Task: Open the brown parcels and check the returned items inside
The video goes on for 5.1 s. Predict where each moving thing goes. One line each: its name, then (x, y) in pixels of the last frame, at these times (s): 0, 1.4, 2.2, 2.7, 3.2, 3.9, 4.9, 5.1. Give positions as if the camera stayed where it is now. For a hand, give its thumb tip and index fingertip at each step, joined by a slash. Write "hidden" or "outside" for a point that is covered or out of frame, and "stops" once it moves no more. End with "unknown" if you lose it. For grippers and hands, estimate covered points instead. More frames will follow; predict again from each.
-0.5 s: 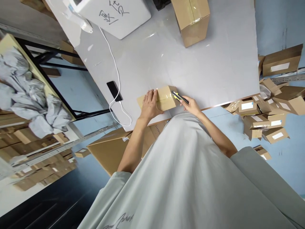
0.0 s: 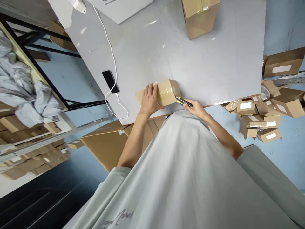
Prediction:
small brown cardboard parcel: (161, 94) (158, 93) (154, 93) (154, 94) (154, 93) (157, 93) (169, 92) (168, 92)
black and yellow utility knife: (183, 102) (175, 91) (137, 101) (138, 100) (138, 100) (139, 99) (214, 77) (210, 78)
left hand: (167, 109)/(157, 83) (147, 104)/(146, 98) (149, 102)/(147, 100) (148, 102)/(147, 100) (148, 102)/(147, 100) (148, 102)/(147, 100) (151, 101)/(149, 99) (150, 101)/(149, 98)
right hand: (182, 103)/(180, 101) (174, 93)/(178, 93) (146, 103)/(149, 94) (146, 101)/(149, 94) (146, 100)/(149, 93) (150, 95)/(153, 94) (217, 81)/(214, 74) (214, 83)/(214, 75)

